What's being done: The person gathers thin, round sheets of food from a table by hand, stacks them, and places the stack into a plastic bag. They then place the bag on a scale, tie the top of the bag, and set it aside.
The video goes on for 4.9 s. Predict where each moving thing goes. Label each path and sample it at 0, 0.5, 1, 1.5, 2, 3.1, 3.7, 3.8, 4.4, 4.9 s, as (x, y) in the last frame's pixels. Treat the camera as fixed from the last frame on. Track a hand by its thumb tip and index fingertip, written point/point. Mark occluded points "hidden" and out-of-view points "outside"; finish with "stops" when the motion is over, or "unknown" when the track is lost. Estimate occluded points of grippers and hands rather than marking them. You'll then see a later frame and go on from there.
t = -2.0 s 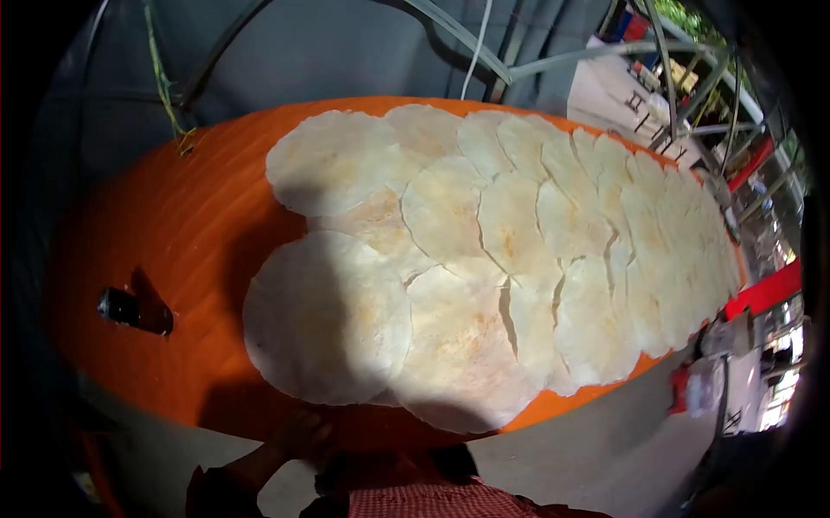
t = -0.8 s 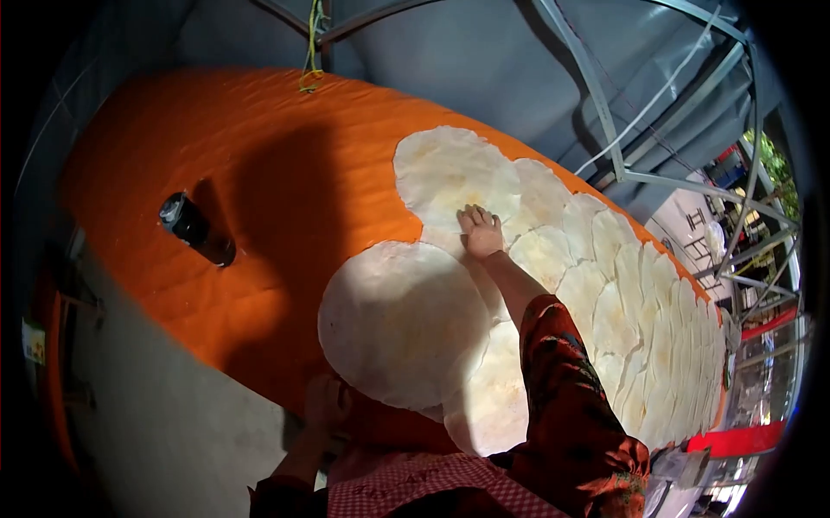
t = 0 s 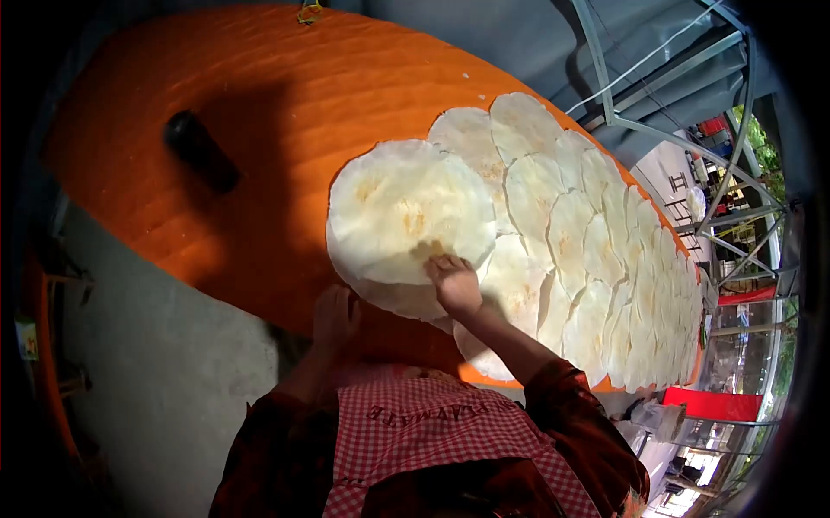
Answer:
stack of thin round food sheets: (411, 211) (409, 232) (416, 229) (431, 190) (566, 268) (527, 304) (537, 286) (588, 230) (478, 250) (481, 249)
left hand: (355, 305)/(347, 292) (361, 302)/(357, 291) (368, 280)/(370, 279) (402, 277)/(415, 277) (450, 323)/(449, 318) (480, 327)/(485, 323) (397, 292)/(394, 282) (397, 288)/(393, 280) (407, 300)/(410, 293) (415, 289)/(426, 286)
right hand: (436, 279)/(431, 267) (423, 318)/(423, 287) (423, 315)/(421, 284) (494, 219)/(490, 205) (555, 338)/(554, 320) (497, 340)/(502, 326) (579, 298)/(579, 287) (635, 282)/(632, 261) (444, 310)/(453, 293) (449, 311)/(452, 289)

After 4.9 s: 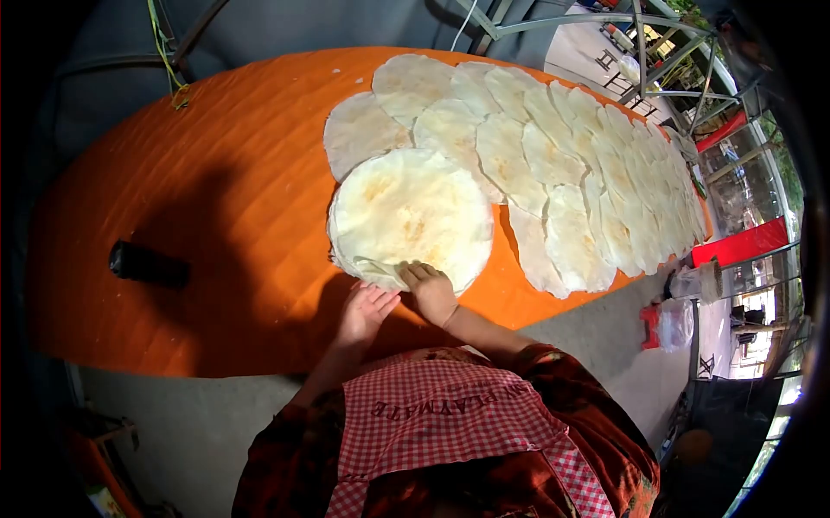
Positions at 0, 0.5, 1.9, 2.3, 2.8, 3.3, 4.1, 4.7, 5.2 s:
stack of thin round food sheets: (411, 218) (395, 254) (387, 244) (304, 254) (331, 274) stops
thin round food sheets: (449, 132) (449, 132) (449, 132) (449, 132) (449, 132) (468, 128) (512, 14) (458, 70) (443, 65)
left hand: (366, 285)/(378, 277) (321, 294)/(349, 275) (320, 285)/(337, 271) (250, 321)/(259, 306) (273, 327)/(257, 319) (353, 312)/(340, 300) (463, 252)/(458, 248) stops
right hand: (410, 288)/(402, 267) (404, 317)/(397, 304) (396, 296)/(387, 283) (381, 205)/(367, 187) (392, 240)/(391, 232) (445, 191)/(450, 173) (524, 3)/outside (430, 114)/(428, 101) (417, 102)/(414, 88)

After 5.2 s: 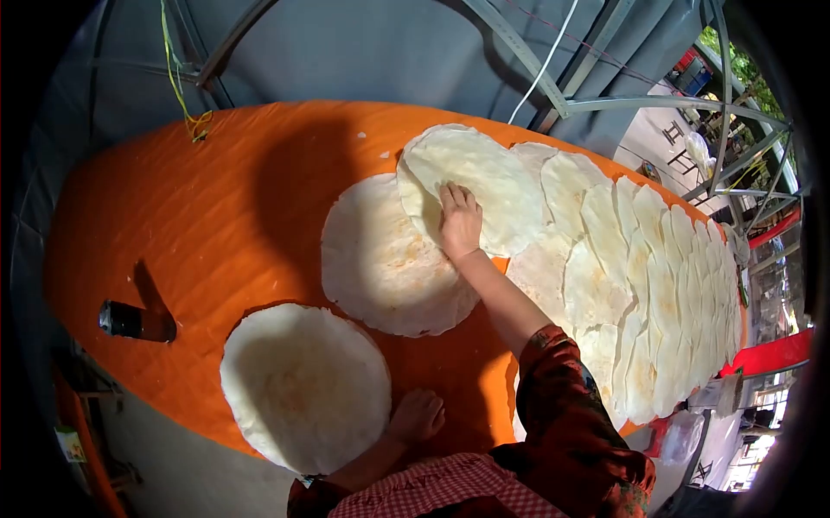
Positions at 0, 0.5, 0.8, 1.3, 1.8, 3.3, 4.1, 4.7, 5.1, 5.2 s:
thin round food sheets: (472, 186) (460, 189) (451, 194) (383, 225) (365, 279) (454, 444) (423, 475) (251, 465) hidden hidden
left hand: (441, 411)/(439, 404) (440, 413)/(436, 410) (440, 413)/(435, 410) (438, 411)/(435, 408) (439, 411)/(434, 410) (371, 410)/(416, 395) (404, 426)/(411, 404) (240, 436)/(243, 427) (245, 438)/(244, 429) (250, 438)/(247, 428)
right hand: (440, 212)/(440, 191) (418, 230)/(426, 207) (420, 230)/(425, 206) (418, 258)/(409, 242) (377, 311)/(367, 289) (549, 384)/(544, 371) (533, 410)/(538, 389) (368, 417)/(366, 407) (362, 427)/(361, 421) (374, 422)/(376, 418)

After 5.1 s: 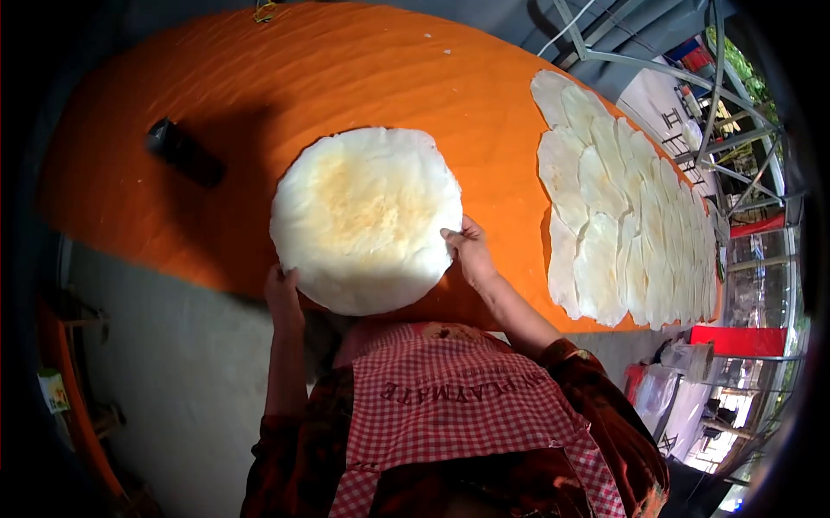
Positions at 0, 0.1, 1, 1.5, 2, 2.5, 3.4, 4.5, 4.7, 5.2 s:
stack of thin round food sheets: (366, 220) (371, 221) (368, 224) (379, 220) (459, 226) (453, 226) (489, 230) (450, 221) (445, 224) (454, 226)
left hand: (296, 271)/(294, 264) (299, 273)/(294, 266) (289, 238)/(277, 230) (306, 235)/(300, 223) (396, 229)/(392, 213) (400, 234)/(407, 219) (519, 250)/(510, 239) (416, 226)/(409, 224) (371, 225)/(369, 223) (384, 227)/(380, 218)
right hand: (443, 231)/(441, 226) (447, 236)/(447, 234) (445, 229)/(447, 235) (454, 221)/(454, 211) (530, 239)/(530, 240) (520, 240)/(525, 242) (538, 259)/(528, 257) (515, 287)/(513, 280) (518, 276)/(516, 274) (537, 250)/(525, 251)

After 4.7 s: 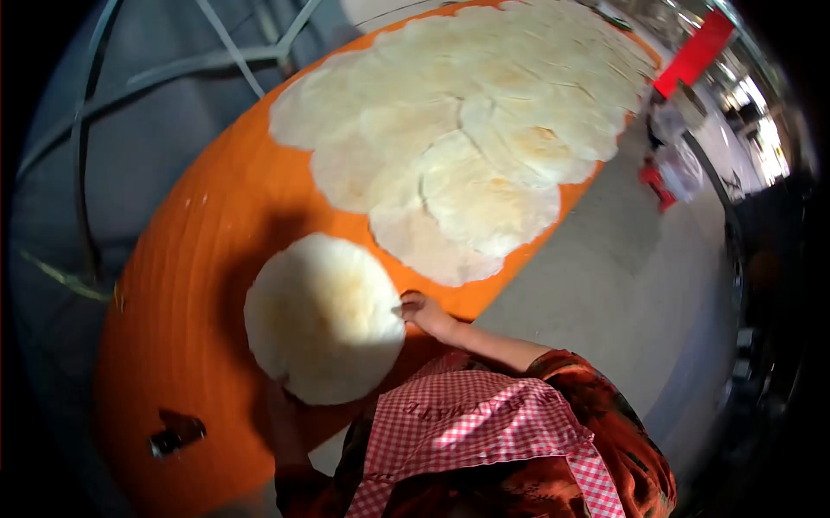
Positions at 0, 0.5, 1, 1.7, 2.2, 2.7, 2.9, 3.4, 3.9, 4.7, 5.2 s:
stack of thin round food sheets: (324, 319) (325, 319) (327, 315) (516, 232) (663, 191) (678, 146) (685, 144) (691, 112) (681, 93) (660, 41) (636, 53)
left hand: (282, 378)/(286, 371) (285, 376)/(285, 365) (290, 350)/(288, 339) (452, 235)/(439, 216) (655, 144)/(638, 130) (680, 102)/(675, 98) (691, 101)/(689, 99) (695, 82)/(692, 80) (684, 63)/(682, 63) (656, 26)/(654, 24) (631, 39)/(628, 38)
right hand: (396, 311)/(398, 306) (371, 293)/(377, 289) (361, 290)/(354, 274) (601, 237)/(586, 215) (695, 219)/(684, 206) (710, 172)/(703, 168) (713, 171)/(707, 169) (710, 133)/(704, 131) (705, 109)/(700, 109) (682, 51)/(679, 49) (656, 59)/(654, 59)

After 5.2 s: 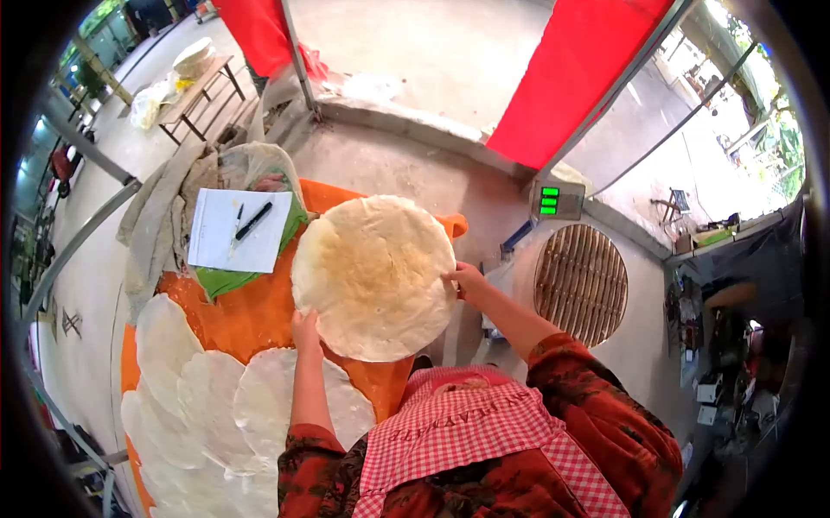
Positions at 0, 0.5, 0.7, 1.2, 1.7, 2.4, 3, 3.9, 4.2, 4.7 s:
stack of thin round food sheets: (375, 277) (369, 274) (364, 274) (353, 275) (351, 274) (364, 274) stops
round slatted bamboo tray: (580, 285) (580, 285) (580, 285) (580, 285) (584, 286) (585, 286) (599, 264) (226, 242) (232, 243) (239, 243)
left hand: (315, 311)/(312, 302) (309, 310)/(307, 305) (307, 310)/(307, 305) (296, 312)/(306, 309) (297, 311)/(305, 309) (307, 311)/(308, 308) (318, 339)/(297, 338) (355, 430)/(345, 426) (346, 412)/(339, 406) (318, 346)/(301, 340)
right hand: (442, 273)/(439, 267) (438, 265)/(437, 262) (461, 284)/(460, 283) (575, 356)/(573, 357) (595, 342)/(595, 346) (604, 337)/(603, 341) (630, 321)/(629, 302) (294, 247)/(283, 227) (283, 252)/(280, 246) (448, 213)/(447, 211)

